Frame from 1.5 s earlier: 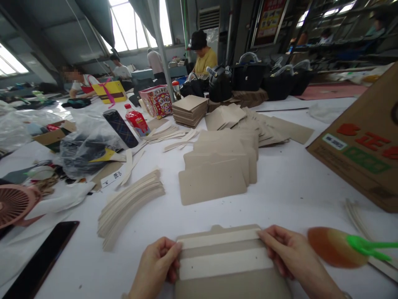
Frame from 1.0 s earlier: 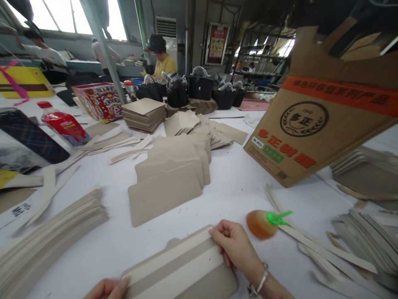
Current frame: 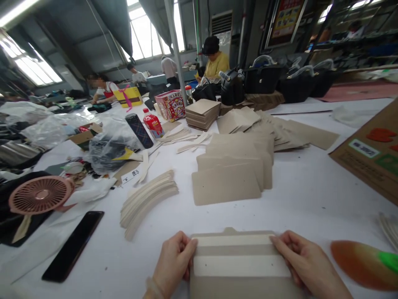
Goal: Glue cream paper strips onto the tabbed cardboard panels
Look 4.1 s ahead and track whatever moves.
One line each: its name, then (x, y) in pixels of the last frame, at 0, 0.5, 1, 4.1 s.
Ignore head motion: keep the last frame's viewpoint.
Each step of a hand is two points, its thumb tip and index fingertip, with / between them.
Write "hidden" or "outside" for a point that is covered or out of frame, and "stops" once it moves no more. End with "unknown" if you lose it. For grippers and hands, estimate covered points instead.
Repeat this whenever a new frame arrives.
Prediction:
glue bottle with green nozzle: (364, 266) (364, 266) (364, 266) outside
left hand: (196, 238)/(191, 251) (194, 240)/(192, 247) (189, 213)/(187, 202) unknown
right hand: (271, 236)/(282, 255) (271, 237)/(279, 249) (269, 205)/(267, 199) outside

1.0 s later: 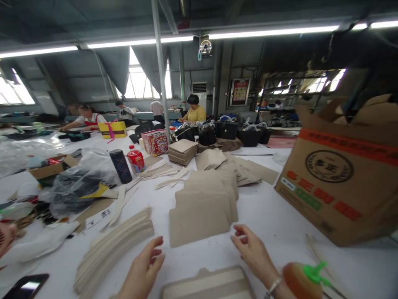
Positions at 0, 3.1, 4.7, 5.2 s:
glue bottle with green nozzle: (303, 281) outside outside outside
right hand: (234, 235)/(233, 230) outside/(349, 293) outside outside

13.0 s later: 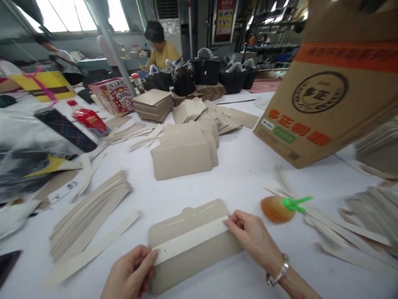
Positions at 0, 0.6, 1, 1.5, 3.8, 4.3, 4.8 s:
left hand: (160, 250)/(151, 273) (156, 248)/(151, 265) stops
right hand: (226, 218)/(233, 232) (225, 221)/(233, 234) (225, 220)/(233, 233) (225, 220)/(233, 233) (372, 199)/(359, 197) unknown

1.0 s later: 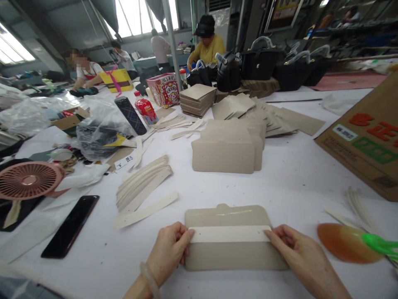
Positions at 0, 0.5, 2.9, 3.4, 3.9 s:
right hand: (266, 230)/(273, 247) (267, 229)/(274, 247) outside unknown

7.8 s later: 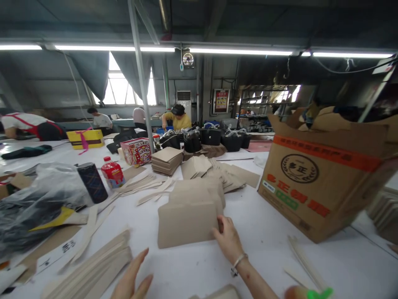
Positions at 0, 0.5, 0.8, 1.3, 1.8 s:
tabbed cardboard panel: (188, 224) (190, 227) (189, 230) (192, 233) (189, 279)
left hand: (150, 261)/(149, 243) (170, 250)/(159, 235) (162, 245)/(161, 236) (178, 237)/(175, 239) (168, 284)/(167, 259)
right hand: (217, 229)/(215, 218) (217, 240)/(217, 221) (218, 234)/(215, 222) (215, 235)/(223, 218) (241, 272)/(227, 263)

